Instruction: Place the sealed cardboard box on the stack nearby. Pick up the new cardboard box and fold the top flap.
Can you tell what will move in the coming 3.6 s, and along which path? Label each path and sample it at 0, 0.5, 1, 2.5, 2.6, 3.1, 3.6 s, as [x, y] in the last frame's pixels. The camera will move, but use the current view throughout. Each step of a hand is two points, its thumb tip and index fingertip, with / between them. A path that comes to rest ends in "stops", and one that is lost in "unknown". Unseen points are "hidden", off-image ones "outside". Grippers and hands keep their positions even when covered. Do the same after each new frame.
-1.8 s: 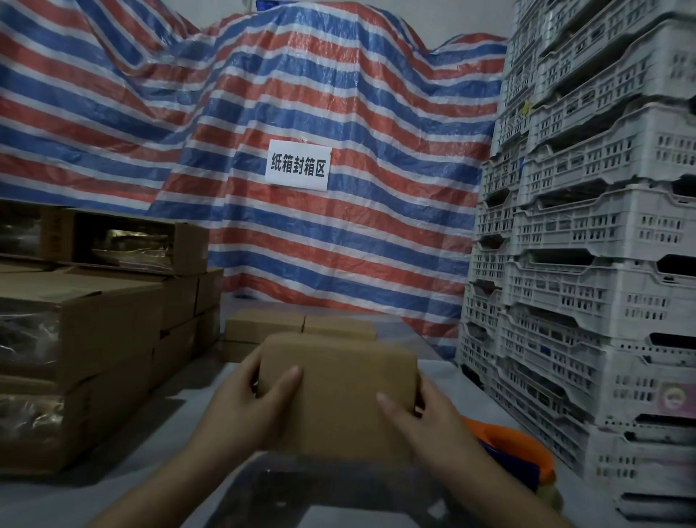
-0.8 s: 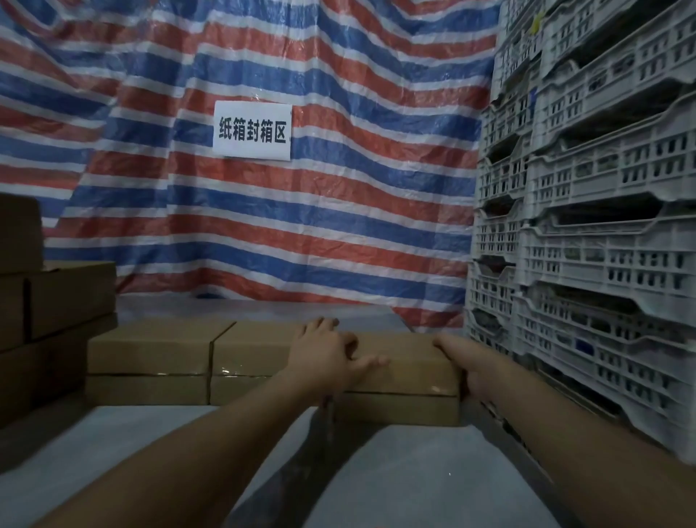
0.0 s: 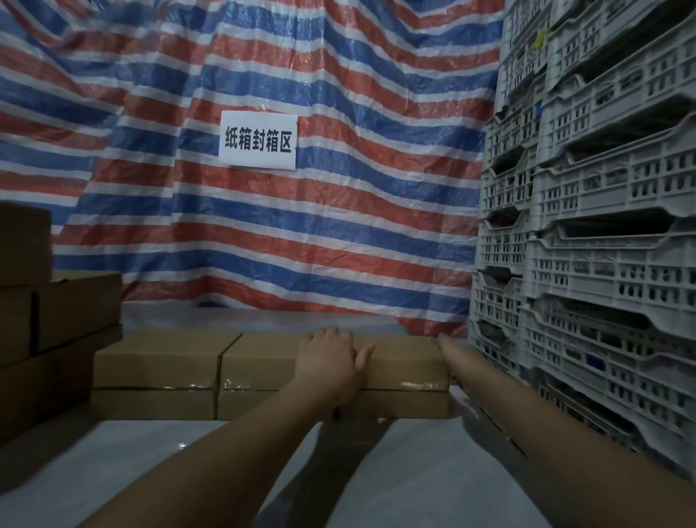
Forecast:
small taped cardboard box: [394, 377] [352, 403] stops
small brown cardboard box: [22, 244] [22, 244] [22, 244] [43, 256] [44, 251] [119, 212] [254, 367]
left hand: [373, 344]/[352, 347] [307, 343]/[271, 401] unknown
right hand: [438, 332]/[441, 349] [334, 315]/[341, 344] unknown

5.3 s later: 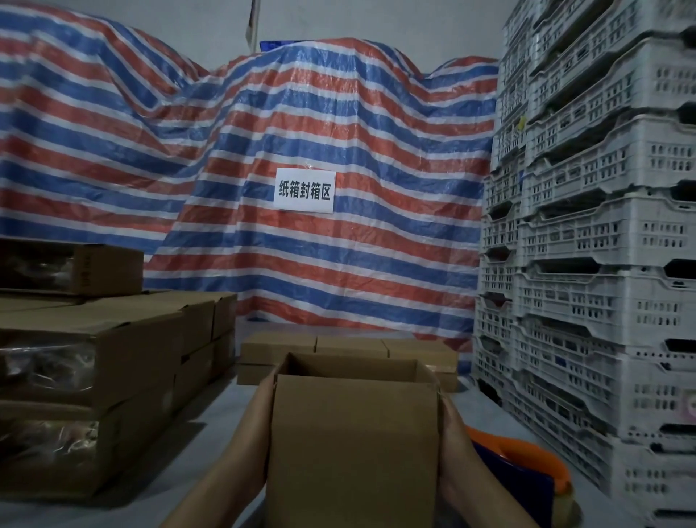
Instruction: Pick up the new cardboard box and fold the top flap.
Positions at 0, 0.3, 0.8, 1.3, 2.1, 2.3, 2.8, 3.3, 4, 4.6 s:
small brown cardboard box: hidden [356, 444] [354, 441] [355, 443] [354, 441] [354, 442] [353, 450] [354, 451] [352, 455] [352, 462]

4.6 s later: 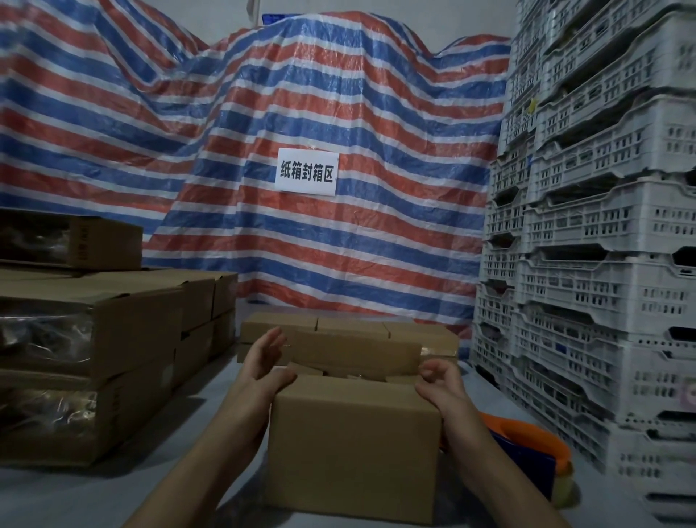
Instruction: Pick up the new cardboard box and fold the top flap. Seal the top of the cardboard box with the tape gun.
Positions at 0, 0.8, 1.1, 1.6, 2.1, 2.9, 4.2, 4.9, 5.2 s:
orange and blue tape gun: [524, 457] [524, 457] [524, 457] [524, 457] [507, 459] [474, 344] [359, 332] [385, 334] [387, 340]
left hand: [295, 365]/[287, 326] [290, 370]/[293, 378] [289, 367]/[299, 377] [407, 399]/[386, 370] [405, 397]/[385, 364] [338, 310]/[352, 346] [310, 317]/[311, 328] [286, 336]/[294, 333] [281, 335]/[287, 331]
right hand: [412, 377]/[413, 364] [410, 378]/[395, 378] [413, 377]/[395, 378] [412, 374]/[396, 377] [452, 393]/[474, 404] [473, 301]/[482, 346] [341, 274]/[355, 315] [362, 285]/[379, 318] [361, 294]/[379, 325]

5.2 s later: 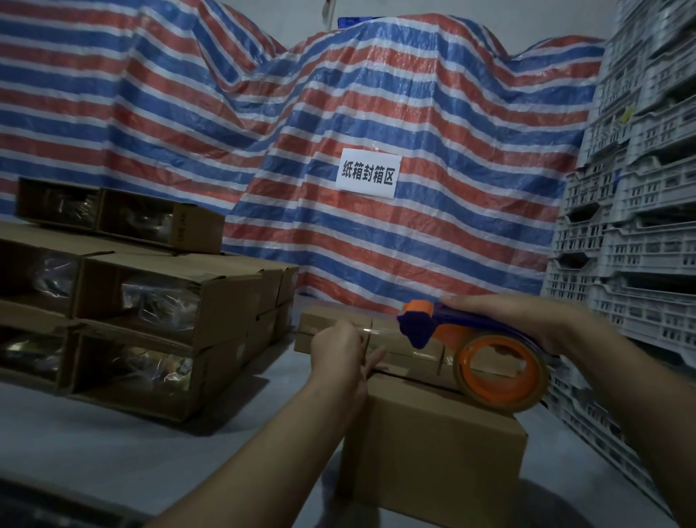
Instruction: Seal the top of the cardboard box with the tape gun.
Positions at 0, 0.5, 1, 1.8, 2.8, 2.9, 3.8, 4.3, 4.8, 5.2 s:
orange and blue tape gun: [476, 353] [461, 360] [453, 363] [455, 364] [484, 365] [501, 365] [529, 380] [580, 390] [594, 413] [664, 409]
left hand: [355, 332]/[362, 329] [334, 341]/[339, 364] [333, 365]/[335, 388] [340, 353]/[350, 366] [371, 363]/[370, 344] [370, 361]/[369, 342] [453, 416]/[418, 388] [477, 422]/[419, 407] [530, 447]/[473, 408] [530, 448]/[491, 378]
right hand: [439, 302]/[452, 336] [415, 307]/[434, 337] [405, 313]/[423, 337] [404, 312]/[417, 334] [440, 317]/[469, 344] [449, 320]/[476, 344] [463, 335]/[498, 357] [494, 345]/[540, 365] [510, 352]/[546, 389] [564, 346]/[608, 393]

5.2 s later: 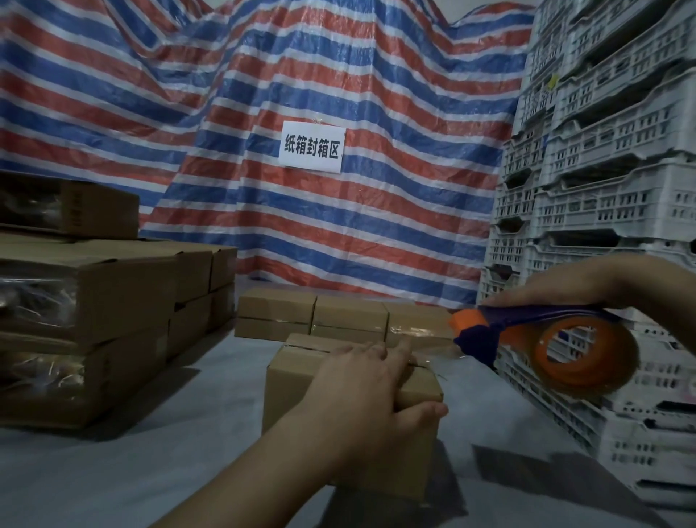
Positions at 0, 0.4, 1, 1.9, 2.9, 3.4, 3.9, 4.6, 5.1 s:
small brown cardboard box: [350, 419] [350, 418] [346, 416] [346, 417] [346, 421] [345, 418] [345, 417] [338, 427] [286, 374]
orange and blue tape gun: [546, 348] [550, 357] [507, 391] [474, 414] [490, 415] stops
left hand: [444, 404]/[414, 340] [443, 404]/[414, 359] [438, 398]/[413, 356] [440, 398]/[415, 351] [419, 359]/[417, 343] [324, 354]/[309, 300] [298, 361]/[277, 323] [284, 354]/[284, 369] [251, 326]/[247, 341]
right hand: [480, 300]/[519, 341] [463, 325]/[515, 329] [470, 367]/[531, 379] [456, 391]/[460, 382] [383, 314]/[369, 313] [394, 313]/[381, 317] [433, 344]/[408, 337] [399, 380]/[411, 353] [345, 320]/[352, 352]

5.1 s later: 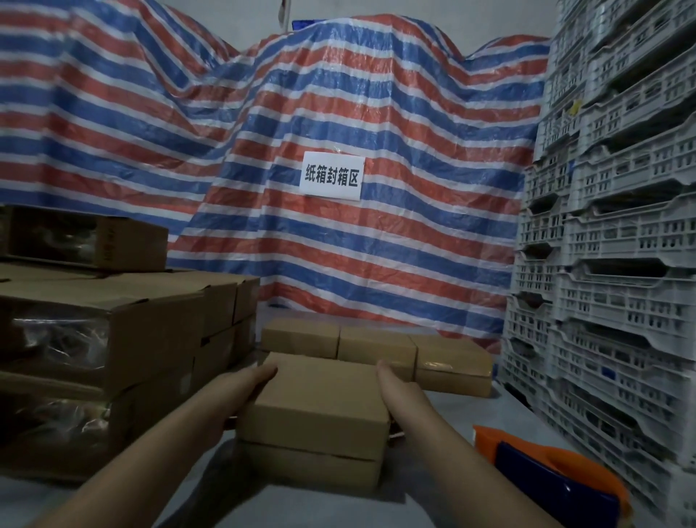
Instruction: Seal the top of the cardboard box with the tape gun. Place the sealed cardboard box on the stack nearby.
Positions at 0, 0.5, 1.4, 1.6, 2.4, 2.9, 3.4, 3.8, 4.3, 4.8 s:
small brown cardboard box: [315, 421] [306, 420] [292, 367] [293, 365] [283, 363] stops
open cardboard box with bagged contents: [85, 238] [85, 238] [85, 238] [85, 238] [85, 238] [85, 238] [85, 238] [79, 240] [87, 243] [153, 212]
left hand: [280, 367]/[275, 383] [278, 363]/[277, 367] [258, 333]/[253, 340] [258, 333]/[257, 339] [316, 338]/[315, 359] [250, 322]/[236, 380] [41, 179]/[37, 224] [20, 208]/[24, 195] [33, 227]/[32, 212] [81, 166]/[93, 140]
right hand: [377, 360]/[383, 394] [337, 391]/[344, 389] [306, 345]/[332, 350] [306, 345]/[333, 350] [307, 386]/[310, 410] [274, 415]/[290, 449] [166, 238]/[166, 250] [84, 211]/[121, 205] [104, 223]/[108, 222] [184, 160]/[174, 169]

